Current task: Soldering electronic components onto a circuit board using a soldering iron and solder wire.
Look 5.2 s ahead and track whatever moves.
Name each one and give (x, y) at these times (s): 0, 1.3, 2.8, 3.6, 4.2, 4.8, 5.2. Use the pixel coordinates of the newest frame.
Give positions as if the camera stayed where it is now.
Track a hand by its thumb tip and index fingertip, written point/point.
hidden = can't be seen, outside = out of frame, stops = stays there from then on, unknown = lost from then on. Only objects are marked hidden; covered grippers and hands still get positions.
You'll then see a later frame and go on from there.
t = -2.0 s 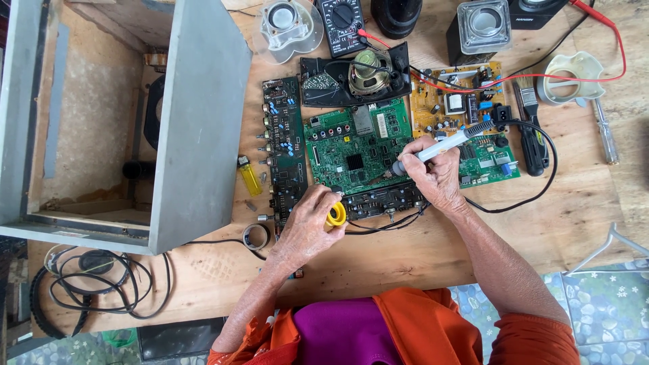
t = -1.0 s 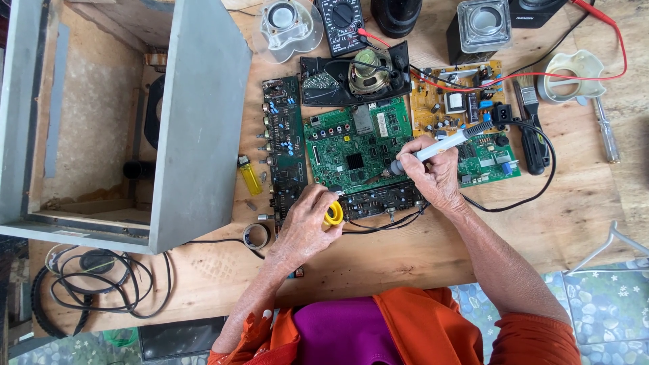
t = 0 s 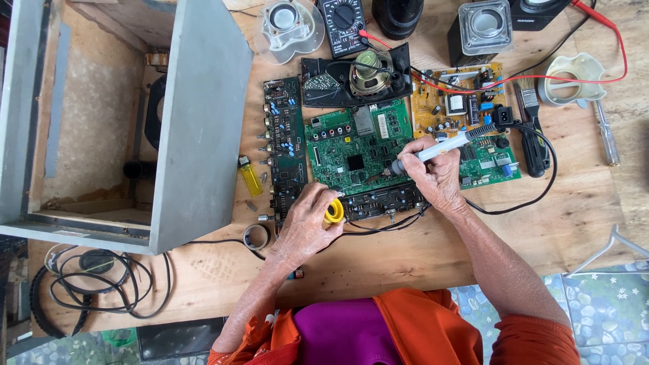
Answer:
white and grey soldering iron: (433, 151) (418, 158) (412, 161) (432, 154) (468, 131) (464, 126) (469, 122)
yellow solder wire spool: (334, 211) (322, 205) (316, 206) (314, 206) (307, 186) (319, 164) (311, 160)
left hand: (340, 218)/(337, 198) (328, 213)/(323, 192) (321, 213)/(317, 193) (321, 215)/(316, 194) (319, 193)/(311, 171) (328, 171)/(319, 150) (325, 164)/(313, 145)
right hand: (404, 150)/(400, 154) (390, 156)/(387, 151) (384, 163)/(381, 156) (398, 156)/(395, 150) (442, 125)/(439, 120) (439, 122)/(435, 120) (454, 115)/(444, 114)

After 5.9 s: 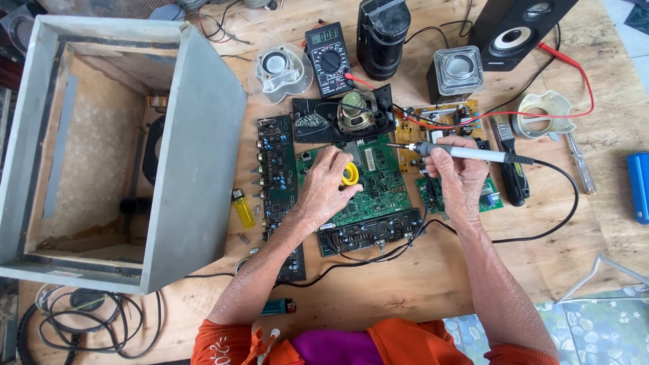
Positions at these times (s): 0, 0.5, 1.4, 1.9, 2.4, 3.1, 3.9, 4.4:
yellow solder wire spool: (349, 174) (360, 176) (359, 177) (358, 178) (357, 181) stops
left hand: (360, 189)/(349, 160) (369, 193)/(362, 163) (366, 193)/(361, 166) (364, 193)/(359, 166) (364, 196)/(359, 168) stops
right hand: (436, 146)/(438, 142) (436, 145)/(436, 144) (430, 149)/(431, 147) stops

